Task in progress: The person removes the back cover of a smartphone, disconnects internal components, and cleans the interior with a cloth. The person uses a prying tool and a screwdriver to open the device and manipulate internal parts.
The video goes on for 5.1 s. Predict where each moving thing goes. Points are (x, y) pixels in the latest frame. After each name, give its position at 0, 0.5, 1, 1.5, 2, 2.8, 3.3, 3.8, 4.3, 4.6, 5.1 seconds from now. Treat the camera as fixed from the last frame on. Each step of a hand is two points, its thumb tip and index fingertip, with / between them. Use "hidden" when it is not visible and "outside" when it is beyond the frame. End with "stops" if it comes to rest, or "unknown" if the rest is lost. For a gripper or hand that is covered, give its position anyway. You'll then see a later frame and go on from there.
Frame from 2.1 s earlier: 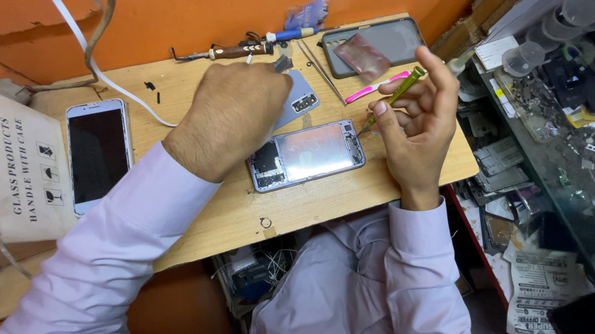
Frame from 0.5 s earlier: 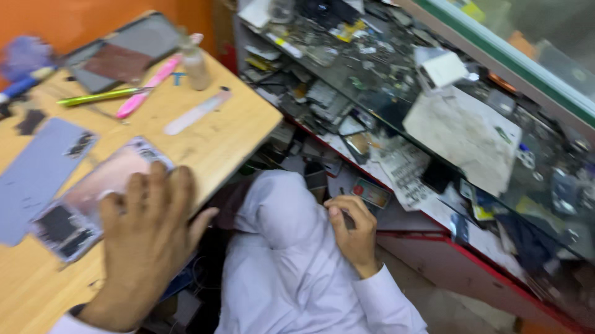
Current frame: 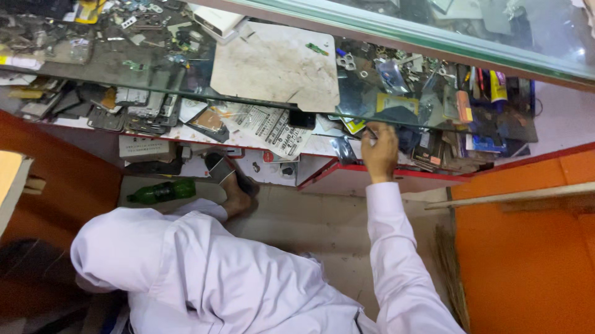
dark blue cloth: (402, 139) (352, 155) outside outside outside outside outside outside outside outside outside
right hand: (367, 134)/(373, 126) (363, 153)/(370, 147) (215, 317)/(211, 304) outside outside outside outside outside outside outside outside

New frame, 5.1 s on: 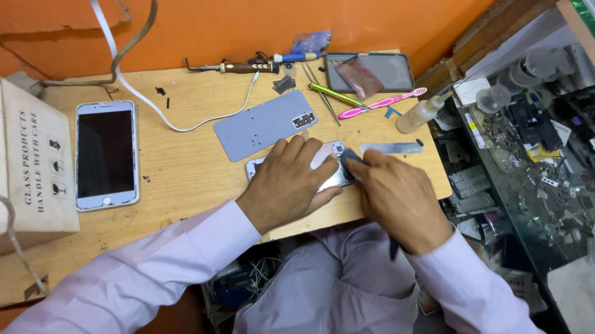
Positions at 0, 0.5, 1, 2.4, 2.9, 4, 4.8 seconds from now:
opened smartphone without back cover: (300, 170) (298, 169) (304, 177) (313, 177) (315, 175) (313, 181) (310, 180)
dark blue cloth: (358, 174) (363, 181) (353, 165) (345, 168) (357, 171) (340, 169) (348, 171)
left hand: (339, 195)/(330, 166) (338, 196)/(330, 167) (340, 198)/(333, 173) (347, 219)/(343, 209) (350, 214)/(344, 205) (346, 214)/(342, 207) (346, 218)/(342, 210)
right hand: (364, 178)/(350, 163) (362, 180)/(352, 167) (360, 165)/(349, 154) (363, 191)/(340, 168) (381, 193)/(353, 167) (367, 187)/(340, 169) (370, 189)/(342, 169)

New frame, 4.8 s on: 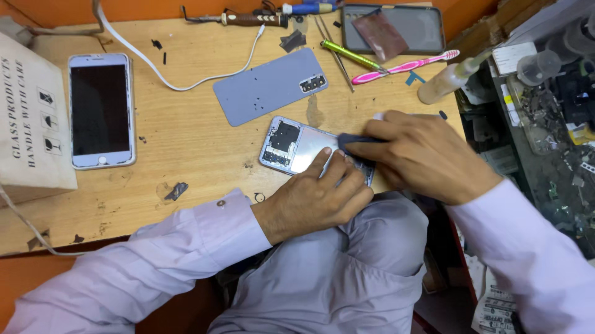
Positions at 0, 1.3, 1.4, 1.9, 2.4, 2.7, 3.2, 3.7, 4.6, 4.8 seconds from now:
opened smartphone without back cover: (317, 154) (314, 162) (315, 156) (317, 163) (320, 165) (317, 169) (314, 170) (312, 167) stops
dark blue cloth: (358, 147) (359, 158) (366, 156) (362, 157) (359, 158) (335, 153) (324, 153) (322, 149) (316, 143) (352, 161)
left hand: (353, 195)/(348, 187) (352, 202)/(345, 196) (351, 201)/(345, 194) (351, 202)/(344, 196) (353, 204)/(346, 201) (359, 205)/(351, 198) (350, 204)/(342, 201) stops
right hand: (380, 166)/(352, 144) (370, 173)/(341, 150) (376, 174)/(349, 151) (374, 175)/(345, 150) (376, 180)/(346, 153) (340, 161)/(312, 141) (329, 156)/(303, 139) (328, 154)/(298, 134) (322, 144)/(291, 127) (361, 172)/(330, 144)

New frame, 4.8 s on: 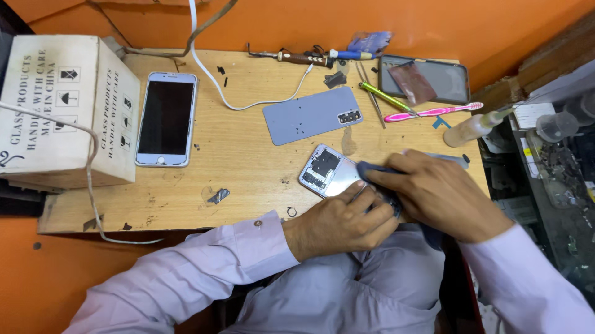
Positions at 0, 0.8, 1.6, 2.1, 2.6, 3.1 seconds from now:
opened smartphone without back cover: (349, 184) (347, 189) (345, 216) (333, 202) (333, 202) (330, 196)
dark blue cloth: (386, 186) (365, 175) (393, 272) (377, 283) outside (367, 214)
left hand: (382, 222)/(374, 219) (382, 225)/(375, 222) (363, 279)/(364, 253) (343, 288)/(357, 257) (375, 290)/(356, 280) (352, 214)/(331, 175)
right hand: (394, 197)/(366, 167) (375, 178)/(347, 158) (387, 244)/(390, 221) (386, 288)/(379, 283) outside/(388, 326) (375, 205)/(369, 177)

